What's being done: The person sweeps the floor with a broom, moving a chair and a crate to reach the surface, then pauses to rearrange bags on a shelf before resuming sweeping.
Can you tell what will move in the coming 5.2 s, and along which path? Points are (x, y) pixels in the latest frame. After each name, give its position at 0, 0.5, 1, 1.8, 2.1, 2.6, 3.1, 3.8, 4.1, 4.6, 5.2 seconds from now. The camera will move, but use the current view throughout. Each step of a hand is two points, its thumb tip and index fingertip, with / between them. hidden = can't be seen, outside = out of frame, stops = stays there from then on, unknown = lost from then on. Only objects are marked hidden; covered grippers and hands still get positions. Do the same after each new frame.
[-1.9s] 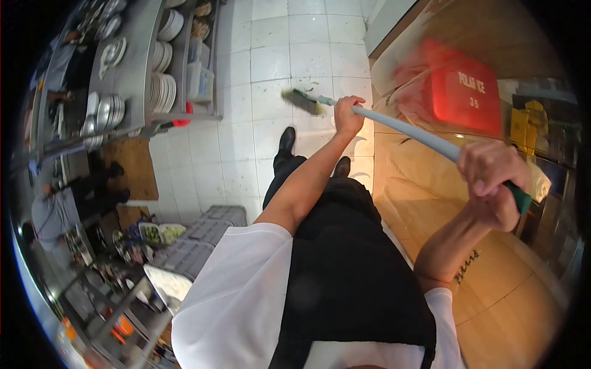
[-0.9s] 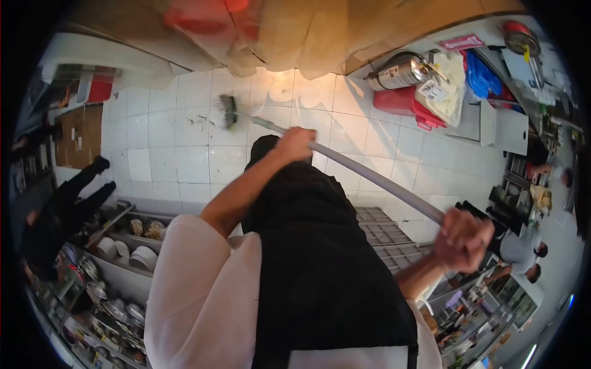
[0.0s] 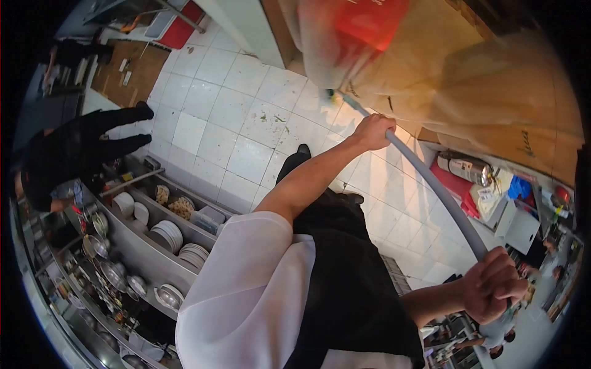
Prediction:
grey-handled broom with green bristles: (411, 157) (346, 119) (319, 122) (277, 115) (306, 89) (234, 26) (136, 40) (120, 30) (116, 33) (110, 39) (104, 92)
left hand: (388, 134)/(389, 132) (344, 111)/(344, 106) (332, 119)/(332, 116) (284, 117)/(281, 114) (303, 97)/(304, 95) (258, 47)/(258, 44) (174, 44)/(174, 41) (150, 24)/(150, 27) (137, 37)/(137, 40) (131, 46)/(132, 48) (133, 89)/(134, 90)
right hand: (504, 296)/(498, 291) (462, 269)/(455, 263) (452, 230)/(444, 231) (415, 187)/(407, 177) (425, 95)/(437, 93) outside unknown

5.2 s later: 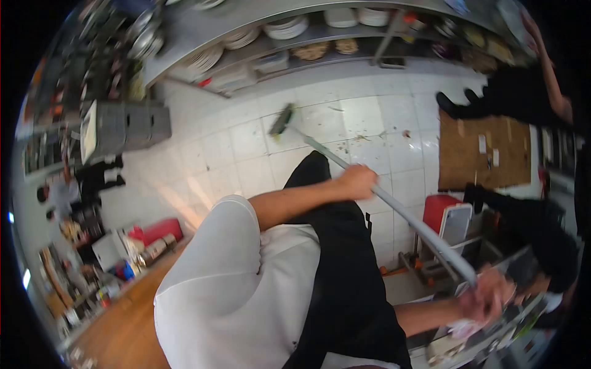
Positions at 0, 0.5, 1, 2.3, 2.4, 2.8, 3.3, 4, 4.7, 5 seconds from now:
grey-handled broom with green bristles: (388, 197) (283, 138) (267, 123) (426, 181) (430, 163) (453, 215) (447, 195) (369, 168) (325, 196) (378, 227)
left hand: (367, 192)/(367, 189) (290, 137)/(290, 134) (266, 123)/(268, 120) (404, 158)/(407, 156) (416, 138)/(421, 133) (432, 194)/(428, 186) (429, 181)/(428, 175) (360, 151)/(357, 147) (318, 162)/(314, 164) (369, 209)/(364, 207)
right hand: (498, 299)/(495, 295) (293, 178)/(292, 175) (284, 131)/(279, 132) (453, 277)/(448, 278) (456, 222)/(454, 221) (477, 293)/(474, 293) (466, 246)/(468, 242) (391, 236)/(389, 234) (361, 276)/(356, 274) (407, 326)/(403, 318)

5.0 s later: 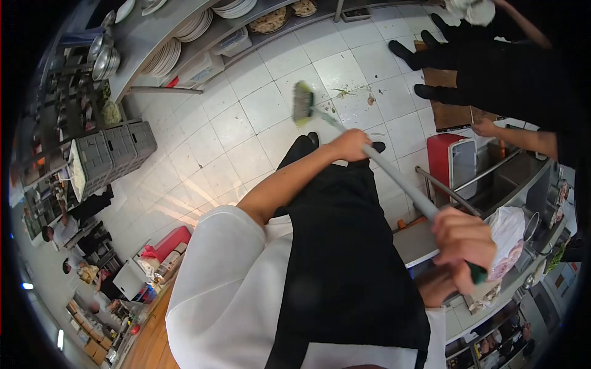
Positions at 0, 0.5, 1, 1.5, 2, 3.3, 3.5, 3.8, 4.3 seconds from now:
grey-handled broom with green bristles: (383, 163) (432, 150) (493, 206) (483, 193) (471, 158) (511, 97) (509, 102) (512, 91) (538, 94)
left hand: (370, 154)/(364, 152) (384, 123)/(382, 124) (457, 181)/(451, 177) (441, 168)/(437, 165) (424, 149)/(419, 149) (483, 99)/(480, 99) (472, 112)/(470, 111) (479, 94)/(476, 95) (509, 93)/(505, 93)
right hand: (451, 267)/(444, 258) (499, 211)/(499, 212) (537, 274)/(527, 276) (529, 247)/(527, 245) (525, 176)/(522, 176) unknown

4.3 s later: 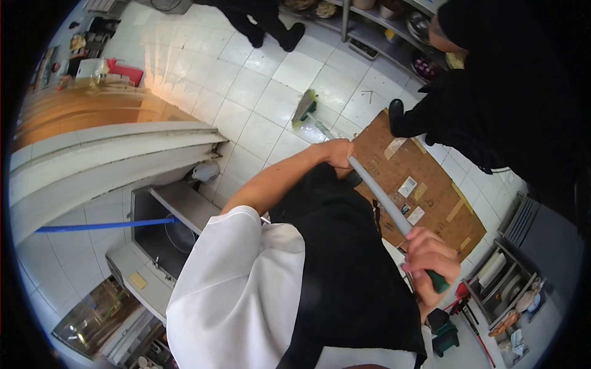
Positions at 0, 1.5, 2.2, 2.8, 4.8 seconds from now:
grey-handled broom with green bristles: (369, 181) (368, 134) (338, 178) (344, 220) (464, 353)
left hand: (353, 166)/(347, 161) (379, 123)/(383, 114) (351, 174)/(335, 166) (348, 218)/(336, 205) (482, 212)/(478, 208)
right hand: (413, 269)/(409, 263) (348, 182)/(347, 178) (335, 253)/(332, 251) (383, 350)/(375, 345) (468, 345)/(468, 344)

